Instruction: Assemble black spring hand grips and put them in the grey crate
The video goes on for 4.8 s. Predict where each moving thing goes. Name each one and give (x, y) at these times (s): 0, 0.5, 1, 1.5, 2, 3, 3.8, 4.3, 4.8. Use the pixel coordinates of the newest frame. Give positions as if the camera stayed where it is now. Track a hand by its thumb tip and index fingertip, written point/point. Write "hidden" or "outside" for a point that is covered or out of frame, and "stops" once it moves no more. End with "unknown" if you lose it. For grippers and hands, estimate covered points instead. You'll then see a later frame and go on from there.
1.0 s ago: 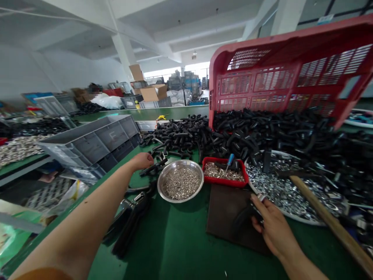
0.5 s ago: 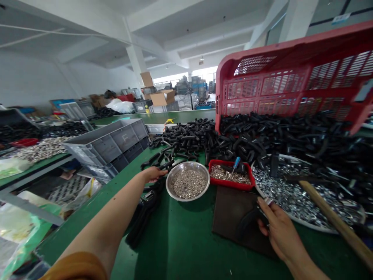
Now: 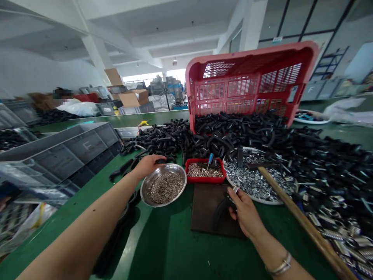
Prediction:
black hand grip handle with spring: (226, 204) (232, 200) (227, 204) (223, 204) (224, 207) (220, 206) (214, 206) stops
black hand grip lever arm: (160, 162) (200, 166) (213, 199) (209, 197) (210, 201) (210, 198) (211, 190) (202, 192) (202, 192)
left hand: (164, 164)/(165, 158) (186, 145)/(186, 149) (219, 175)/(217, 181) (215, 181)/(213, 180) (216, 177)/(219, 184) (213, 180)/(213, 181) (223, 215)/(210, 185) (199, 174)/(199, 172) (199, 168)/(198, 170)
right hand: (229, 188)/(228, 193) (236, 185)/(236, 188) (225, 192)/(227, 194) (222, 190)/(223, 192) (219, 193)/(220, 196) (215, 188)/(217, 196) (213, 174)/(210, 173) (212, 169)/(214, 169) (221, 186)/(223, 189)

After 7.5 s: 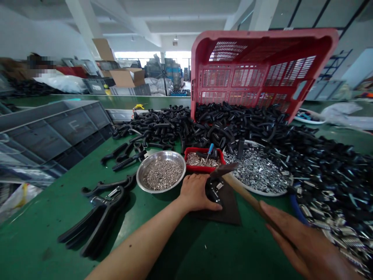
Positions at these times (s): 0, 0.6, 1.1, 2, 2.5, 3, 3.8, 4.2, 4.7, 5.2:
black hand grip handle with spring: (215, 194) (217, 197) (216, 196) (211, 193) (210, 193) (209, 193) (207, 196) (206, 196) (196, 203) (196, 203)
black hand grip lever arm: (209, 181) (206, 182) (202, 189) (201, 180) (200, 180) (200, 180) (199, 180) (199, 179) (191, 189) (191, 189)
wooden-handled hammer: hidden (285, 193) (271, 188) stops
blue-handled screwdriver: (210, 151) (210, 151) (210, 151) (208, 150) (228, 161) (232, 173) (235, 173) (215, 175) (219, 148) (205, 152)
left hand: (222, 209)/(210, 177) (219, 208)/(211, 184) (207, 167)/(210, 188) (206, 180)/(202, 172) (204, 179)/(202, 172) (205, 180)/(202, 172) (205, 180)/(202, 171) (205, 180)/(201, 172) (181, 171)/(179, 171) (169, 171)/(168, 172)

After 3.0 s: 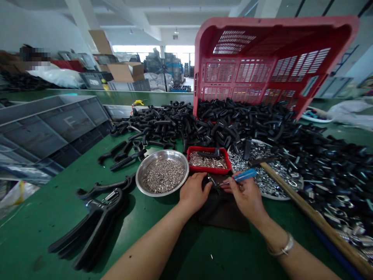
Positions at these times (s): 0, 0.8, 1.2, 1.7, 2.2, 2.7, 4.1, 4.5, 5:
black hand grip handle with spring: (217, 199) (215, 203) (214, 203) (205, 215) (205, 215) (205, 215) (218, 199) (219, 199) (214, 207)
black hand grip lever arm: (205, 183) (203, 183) (204, 182) (197, 194) (197, 194) (197, 194) (213, 188) (213, 189) hidden
blue-handled screwdriver: (242, 177) (245, 176) (223, 178) (225, 147) (211, 152) stops
left hand: (210, 182)/(207, 173) (210, 182)/(206, 173) (210, 183)/(205, 173) (184, 173)/(182, 172) (171, 172)/(169, 173) (169, 168)/(170, 168) (213, 184)/(212, 183) (213, 184)/(211, 185) (218, 186)/(219, 191)
right hand: (228, 180)/(231, 177) (231, 180)/(235, 176) (220, 183)/(221, 179) (222, 155)/(224, 155) (170, 171)/(173, 167) (181, 167)/(183, 170) (232, 182)/(229, 183) (235, 186)/(231, 187) (220, 186)/(217, 185)

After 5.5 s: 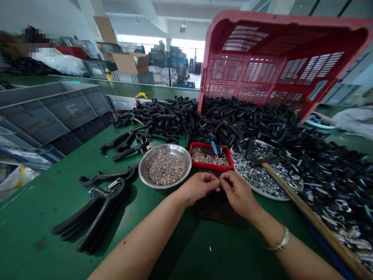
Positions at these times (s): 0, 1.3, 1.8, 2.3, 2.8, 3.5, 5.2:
black hand grip handle with spring: (217, 203) (213, 199) (218, 195) (221, 194) (226, 195) (230, 195) (223, 195)
black hand grip lever arm: hidden (204, 183) (218, 185) (221, 185) (222, 184) (219, 181) (209, 179)
wooden-handled hammer: (295, 199) (295, 199) (295, 199) (295, 199) (298, 199) (286, 222) (273, 209)
left hand: (222, 181)/(218, 186) (204, 171)/(208, 165) (219, 182)/(219, 181) (219, 184)/(218, 185) (220, 188)/(224, 181) (219, 206)/(225, 187) (213, 203)/(213, 179)
right hand: (222, 180)/(219, 182) (226, 189)/(220, 188) (230, 201)/(221, 187) (232, 202)/(222, 189) (292, 208)/(284, 193) (313, 261)/(299, 229) (298, 246)/(286, 214)

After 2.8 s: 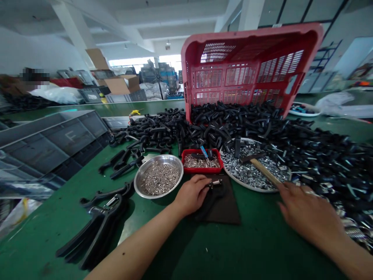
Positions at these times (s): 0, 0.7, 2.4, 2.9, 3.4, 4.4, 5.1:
black hand grip handle with spring: (214, 194) (218, 194) (212, 195) (200, 207) (100, 228) hidden hidden
black hand grip lever arm: (207, 185) (205, 182) (197, 182) (189, 195) (94, 211) hidden hidden
wooden-handled hammer: (280, 187) (268, 210) (252, 200) hidden hidden (279, 188) (279, 188)
black plastic grip handle: hidden hidden hidden hidden hidden (220, 174) (215, 186)
left hand: (207, 189)/(212, 182) (209, 206)/(214, 187) (204, 205)/(202, 182) (191, 223)/(189, 195) (120, 203)/(110, 199) (225, 178)/(221, 167) (229, 179)/(223, 191)
right hand: (275, 197)/(268, 185) (294, 243)/(280, 215) (277, 231)/(262, 202) unknown

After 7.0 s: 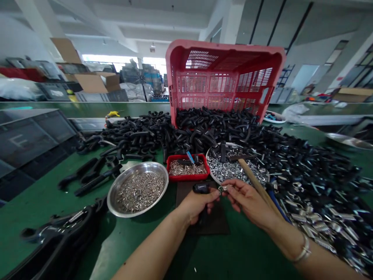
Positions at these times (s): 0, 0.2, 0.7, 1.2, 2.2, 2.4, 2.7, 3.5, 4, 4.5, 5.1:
black plastic grip handle: (202, 196) (200, 196) (202, 198) (205, 196) (207, 209) (206, 209) (207, 206) (202, 197) (204, 200) (201, 202) (202, 198)
small steel coil spring: (224, 189) (221, 189) (223, 190) (222, 191) (212, 187) (211, 185) (216, 185) (208, 179) (207, 182) (202, 181) (208, 181)
left hand: (222, 192)/(218, 195) (220, 192)/(216, 196) (222, 195)/(219, 199) (224, 199)/(219, 200) (218, 195)/(218, 197) (218, 195)/(217, 196) (223, 206)/(218, 202) (205, 180)/(211, 184) (207, 181)/(212, 186) (209, 182)/(209, 187) (206, 179)/(208, 185)
right hand: (227, 186)/(222, 185) (225, 187)/(221, 186) (226, 189)/(222, 187) (224, 189)/(221, 187) (218, 183)/(209, 182) (218, 183)/(209, 182) (215, 186)/(209, 185) (235, 179)/(228, 176) (214, 184)/(210, 184) (211, 190)/(208, 185) (258, 158)/(259, 157)

